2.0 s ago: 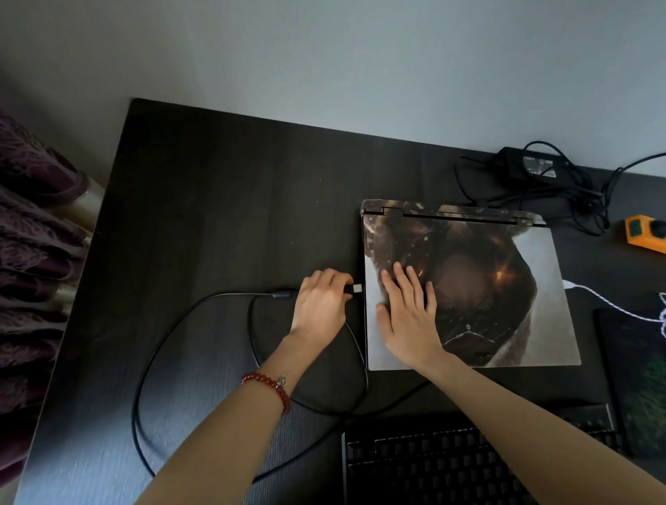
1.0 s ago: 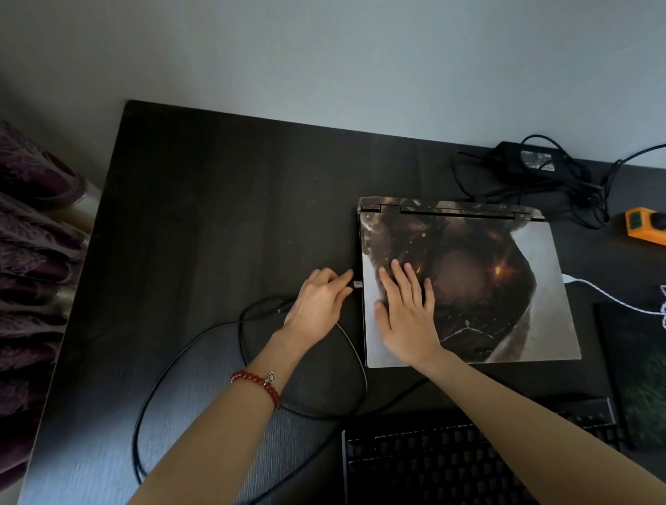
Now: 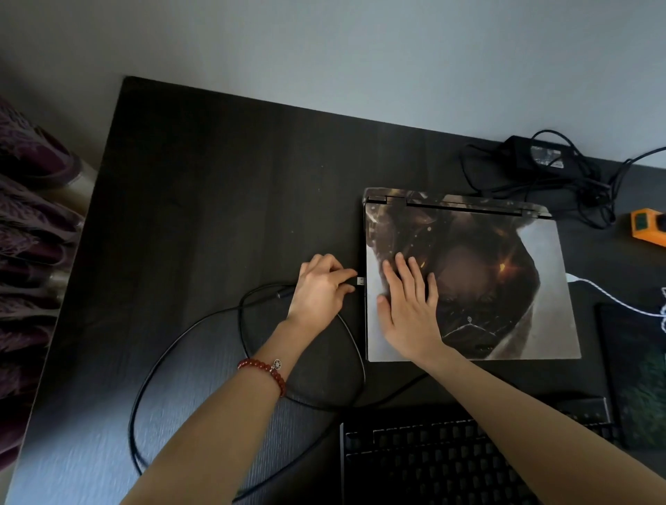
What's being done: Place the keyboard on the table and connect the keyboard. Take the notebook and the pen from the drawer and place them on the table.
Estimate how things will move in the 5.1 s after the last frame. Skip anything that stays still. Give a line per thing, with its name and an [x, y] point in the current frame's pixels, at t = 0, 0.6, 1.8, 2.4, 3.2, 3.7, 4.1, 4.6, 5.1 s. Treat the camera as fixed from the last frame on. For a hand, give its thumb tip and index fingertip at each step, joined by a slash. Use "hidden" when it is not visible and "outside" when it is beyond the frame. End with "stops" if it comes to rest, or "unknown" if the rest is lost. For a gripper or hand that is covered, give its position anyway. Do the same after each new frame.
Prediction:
black keyboard cable with USB plug: [354, 281] [355, 282] [357, 282] [343, 299] [343, 299] hidden hidden hidden hidden
left hand: [347, 289]/[352, 274] [347, 291]/[353, 276] [355, 282]/[356, 268] [336, 326]/[328, 297] outside outside outside unknown
right hand: [383, 295]/[386, 265] [383, 294]/[387, 264] [384, 295]/[388, 268] [381, 343]/[375, 308] outside outside outside unknown

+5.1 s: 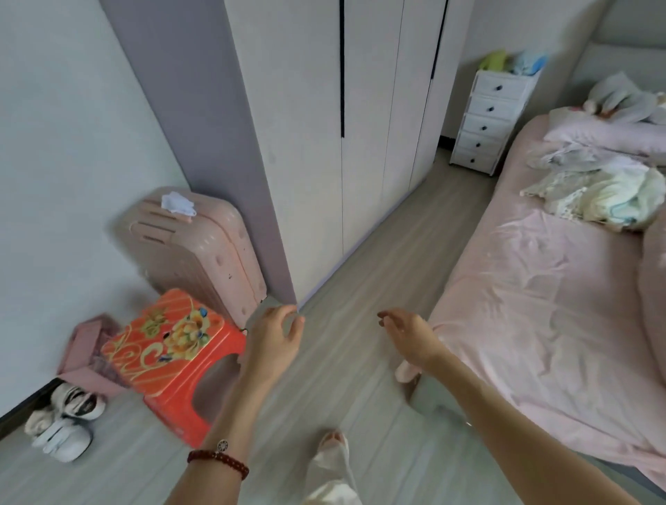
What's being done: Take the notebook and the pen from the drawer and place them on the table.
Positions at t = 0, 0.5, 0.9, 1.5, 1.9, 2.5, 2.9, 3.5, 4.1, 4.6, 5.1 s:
black pen: hidden hidden hidden hidden hidden hidden [516, 68] [516, 68] [516, 68] [508, 84] [515, 72]
left hand: [299, 318]/[295, 309] [402, 153]/[401, 148] [429, 96]/[428, 96] [475, 63]/[475, 64] [499, 55]/[498, 57] [495, 77]/[497, 72] [495, 74]/[496, 73] [490, 80]/[492, 78] [489, 92]/[490, 88] [493, 91]/[485, 91] [496, 79]/[491, 85]
right hand: [385, 321]/[376, 318] [444, 163]/[443, 159] [462, 103]/[459, 104] [492, 74]/[491, 77] [520, 66]/[519, 69] [504, 84]/[506, 90] [500, 88]/[500, 93] [503, 84]/[504, 85] [504, 86]/[503, 89] [504, 100]/[505, 103] [514, 86]/[513, 89]

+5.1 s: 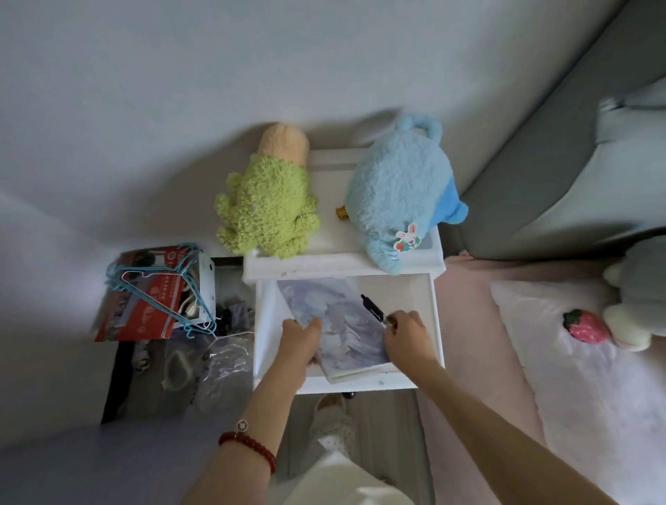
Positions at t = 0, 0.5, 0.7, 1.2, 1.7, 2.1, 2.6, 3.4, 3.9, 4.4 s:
white plastic drawer with black knob: [349, 338] [349, 338] [349, 338] [351, 332] [353, 307] [359, 287] [384, 371] hidden hidden hidden
purple illustrated notebook: [335, 327] hidden hidden outside hidden hidden hidden hidden hidden hidden
black pen: [383, 318] [335, 368] [322, 385] [186, 351] [186, 363] [206, 421] outside hidden hidden hidden
left hand: [319, 317]/[312, 321] [310, 336]/[332, 330] [320, 336]/[318, 328] [197, 324]/[186, 320] [206, 349]/[198, 348] [216, 390]/[204, 382] outside unknown
right hand: [393, 324]/[388, 321] [353, 357]/[343, 344] [350, 368]/[337, 357] [364, 392]/[346, 360] [373, 360]/[335, 339] [352, 298]/[329, 288] outside/[187, 499] unknown

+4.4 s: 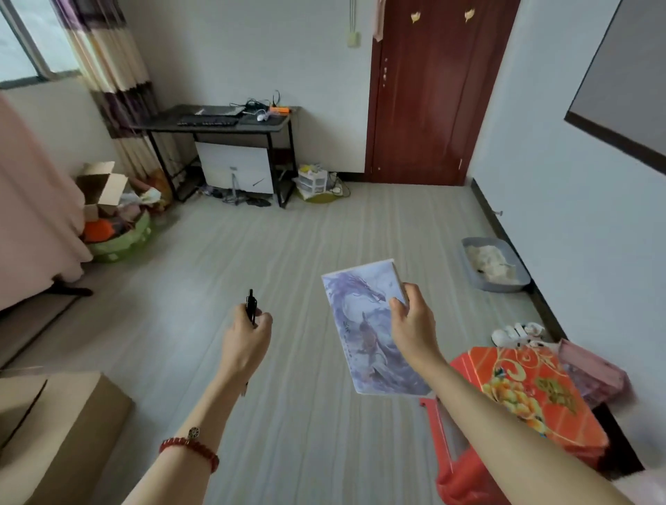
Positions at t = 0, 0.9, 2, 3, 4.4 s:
purple illustrated notebook: [375, 329] [283, 131] [181, 101] [165, 115] [154, 118]
black pen: [252, 311] [227, 127] [148, 96] [145, 108] [168, 116]
left hand: [262, 311]/[259, 314] [227, 126]/[230, 132] [148, 94]/[147, 96] [144, 108]/[146, 110] [159, 118]/[156, 116]
right hand: [395, 295]/[393, 288] [288, 118]/[289, 120] [187, 93]/[186, 93] [174, 109]/[176, 111] [172, 110]/[172, 113]

